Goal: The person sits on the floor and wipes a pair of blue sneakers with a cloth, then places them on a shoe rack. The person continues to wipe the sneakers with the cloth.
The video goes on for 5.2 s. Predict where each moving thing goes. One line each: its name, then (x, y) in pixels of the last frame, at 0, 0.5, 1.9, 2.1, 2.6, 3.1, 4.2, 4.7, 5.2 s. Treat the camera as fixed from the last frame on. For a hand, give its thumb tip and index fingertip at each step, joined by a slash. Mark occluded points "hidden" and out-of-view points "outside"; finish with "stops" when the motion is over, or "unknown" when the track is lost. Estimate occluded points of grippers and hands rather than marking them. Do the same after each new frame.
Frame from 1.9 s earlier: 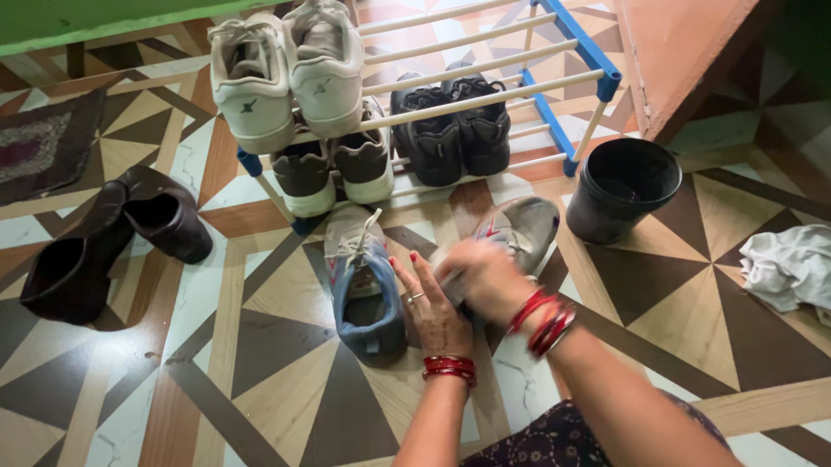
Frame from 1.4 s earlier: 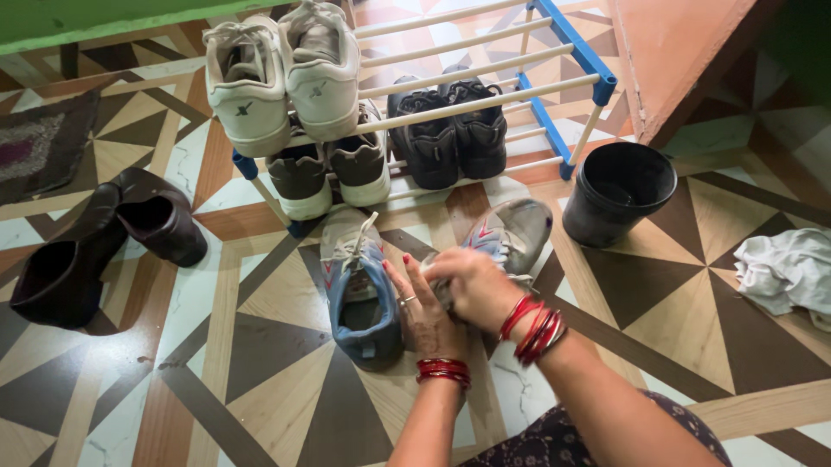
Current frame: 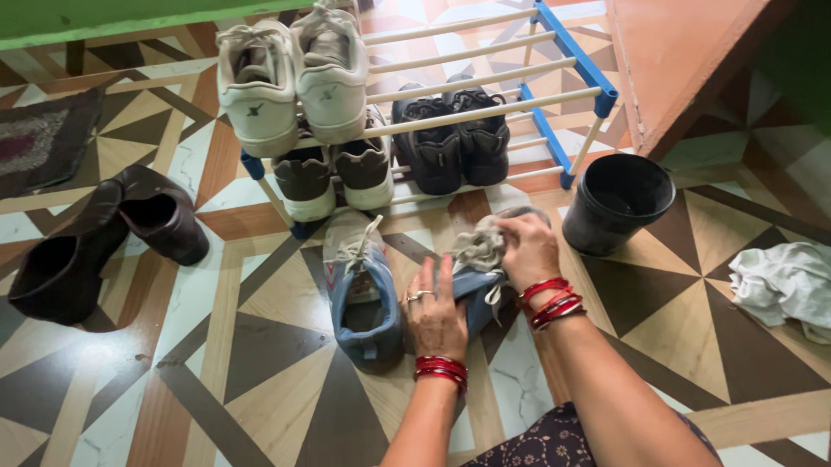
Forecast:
blue and grey sneaker: (478, 275) (476, 275) (511, 255) (500, 265) (486, 225) hidden (470, 253) (450, 256) (460, 261)
small grey wiping cloth: (480, 244) (468, 246) (562, 226) (512, 202) (558, 172) (524, 169) (519, 223) (456, 238) (453, 247)
left hand: (461, 305)/(441, 258) (461, 299)/(433, 260) (504, 196)/(490, 221) (491, 180)/(493, 212) (464, 178)/(494, 202) (457, 166)/(487, 182) (446, 186)/(443, 214) (410, 200)/(416, 228) (414, 217)/(418, 247)
right hand: (498, 236)/(486, 225) (493, 246)/(483, 237) (586, 232)/(589, 211) (524, 214)/(529, 201) (511, 244)/(500, 197) (493, 249)/(488, 207) (539, 206)/(521, 200) (479, 269)/(461, 242) (484, 264)/(473, 243)

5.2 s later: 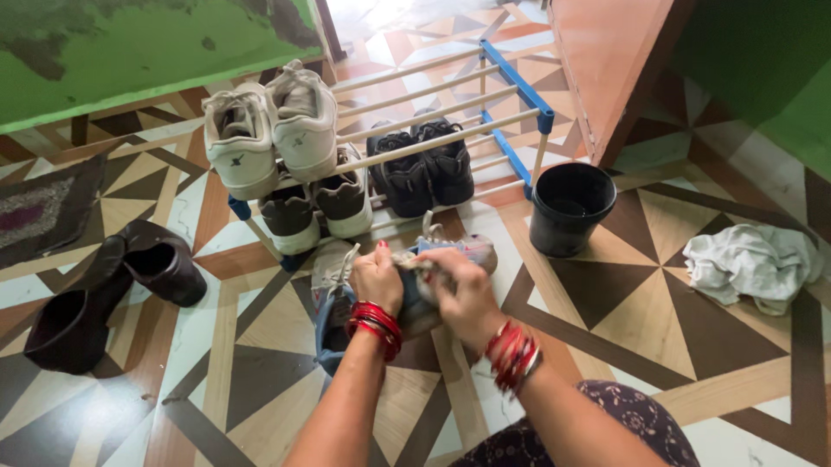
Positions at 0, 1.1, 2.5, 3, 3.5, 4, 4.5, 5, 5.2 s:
blue and grey sneaker: (428, 279) (432, 285) (435, 288) (436, 288) (435, 292) (451, 300) (458, 305) (460, 299) (454, 297)
small grey wiping cloth: (415, 266) (446, 276) (469, 271) (467, 261) (438, 275) (505, 254) (460, 257) (472, 256) (474, 266)
left hand: (384, 244)/(391, 270) (393, 251)/(399, 277) (397, 254)/(403, 278) (401, 250)/(406, 273) (405, 255)/(410, 281) (430, 292)/(421, 311) (452, 316)/(437, 270) (448, 310)/(440, 279) (440, 311)/(434, 285)
right hand: (444, 278)/(432, 261) (459, 280)/(444, 267) (493, 274)/(463, 267) (488, 275)/(466, 263) (470, 281)/(454, 269) (523, 246)/(517, 222) (472, 276)/(468, 254) (478, 259)/(475, 249) (473, 292)/(472, 281)

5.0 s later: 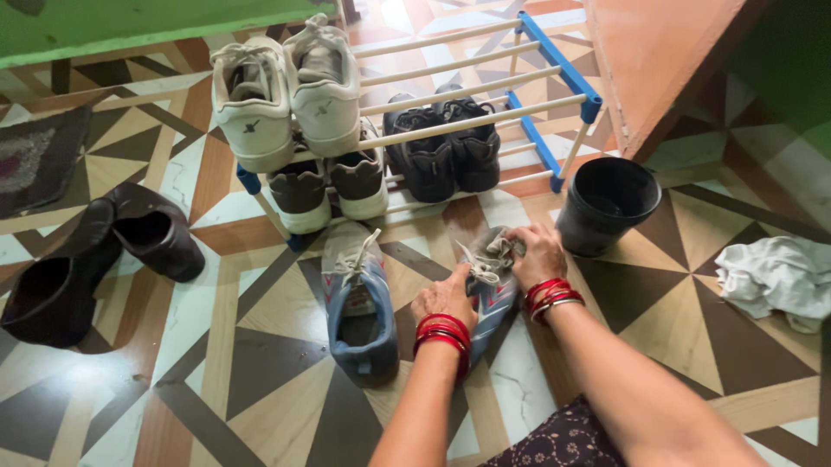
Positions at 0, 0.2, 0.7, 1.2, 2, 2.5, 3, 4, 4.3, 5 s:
blue and grey sneaker: (487, 292) (480, 290) (482, 284) (482, 280) (487, 279) (483, 287) (492, 292) (484, 308) (481, 299) (517, 275)
small grey wiping cloth: (501, 246) (502, 257) (492, 284) (488, 291) (509, 214) (492, 242) (534, 240) (474, 251) (509, 253) (447, 285)
left hand: (472, 302)/(466, 268) (464, 303)/(459, 275) (457, 297)/(459, 262) (458, 300)/(459, 266) (461, 295)/(461, 265) (464, 297)/(453, 271) (472, 324)/(455, 296) (459, 337)/(423, 274) (455, 327)/(409, 267) (448, 312)/(404, 262)
right hand: (508, 250)/(505, 239) (498, 285)/(498, 273) (490, 300)/(492, 285) (492, 308)/(488, 296) (511, 225)/(513, 211) (500, 253)/(494, 247) (554, 244)/(537, 211) (507, 255)/(482, 251) (530, 252)/(507, 243) (468, 288)/(452, 280)

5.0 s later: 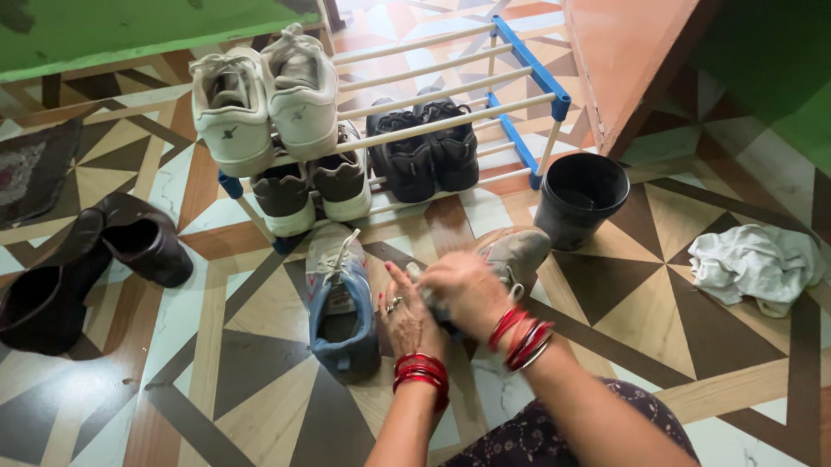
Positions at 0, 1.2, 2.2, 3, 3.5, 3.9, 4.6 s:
blue and grey sneaker: (493, 270) (470, 284) (462, 286) (464, 278) (461, 271) (457, 267) (454, 274)
small grey wiping cloth: (426, 283) (513, 230) (464, 237) (492, 235) (512, 243) (484, 234) (478, 235)
left hand: (430, 310)/(383, 263) (422, 299)/(392, 263) (427, 314)/(379, 262) (430, 306)/(409, 247) (426, 293)/(412, 255) (435, 277)/(420, 241) (461, 290)/(443, 250)
right hand: (446, 285)/(429, 277) (511, 226)/(503, 218) (487, 237)/(480, 231) (506, 247)/(498, 227) (514, 251)/(511, 243) (494, 252)/(477, 226) (476, 249)/(485, 236)

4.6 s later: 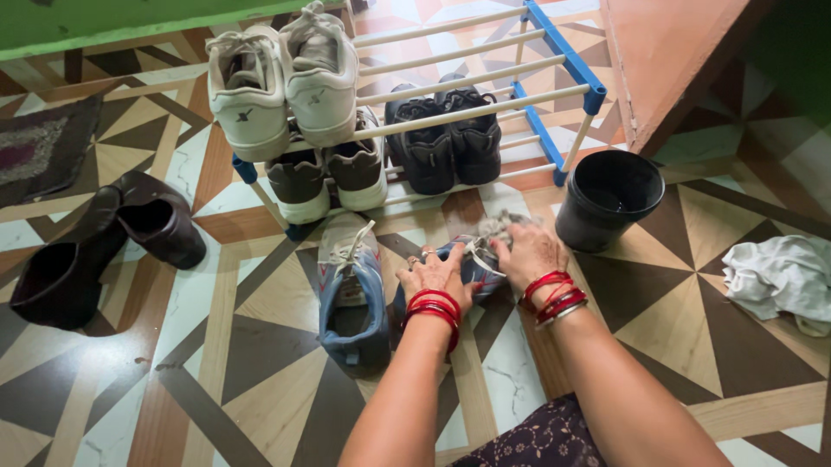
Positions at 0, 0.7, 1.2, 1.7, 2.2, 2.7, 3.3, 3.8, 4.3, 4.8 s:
small grey wiping cloth: (497, 230) (508, 257) (498, 236) (502, 224) (495, 234) (500, 238) (506, 206) (501, 226) (492, 241) (507, 248)
left hand: (478, 287)/(460, 244) (478, 287)/(460, 247) (478, 288)/(460, 248) (479, 289)/(459, 247) (476, 290)/(459, 250) (477, 292)/(458, 252) (479, 292)/(459, 252) (476, 294)/(458, 249) (478, 294)/(459, 248) (474, 282)/(443, 245)
right hand: (495, 245)/(505, 231) (521, 286)/(524, 274) (508, 261)/(498, 240) (506, 260)/(496, 237) (499, 248)/(483, 232) (519, 253)/(503, 238) (515, 240)/(508, 219) (506, 253)/(502, 237) (503, 259)/(503, 251) (523, 260)/(519, 248)

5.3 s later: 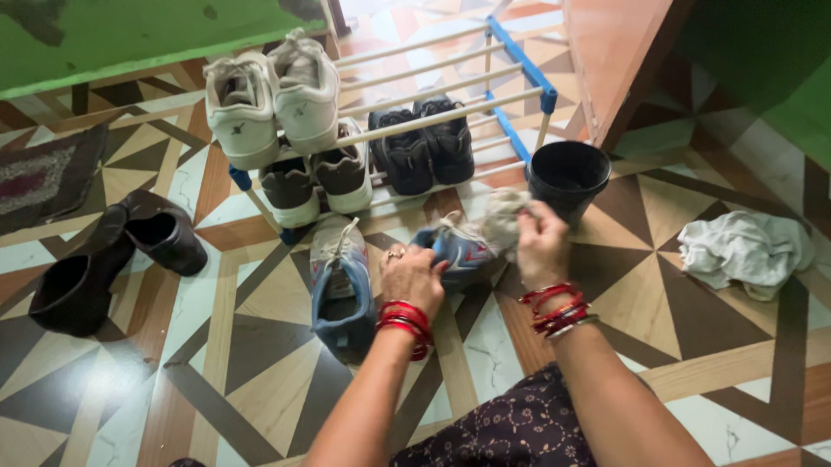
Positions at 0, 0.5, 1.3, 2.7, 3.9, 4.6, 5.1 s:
blue and grey sneaker: (458, 252) (447, 281) (451, 275) (451, 263) (442, 258) (443, 262) (446, 265)
small grey wiping cloth: (504, 218) (445, 237) (457, 229) (502, 196) (446, 255) (476, 222) (476, 221)
left hand: (445, 265)/(436, 262) (425, 270)/(426, 268) (424, 266)/(427, 267) (417, 263)/(419, 265) (410, 261)/(412, 263) (412, 263)/(413, 267) (413, 263)/(414, 274)
right hand: (523, 214)/(514, 209) (446, 250)/(449, 238) (448, 249)/(453, 241) (497, 209)/(501, 194) (459, 264)/(449, 252) (478, 229)/(476, 213) (480, 228)/(474, 210)

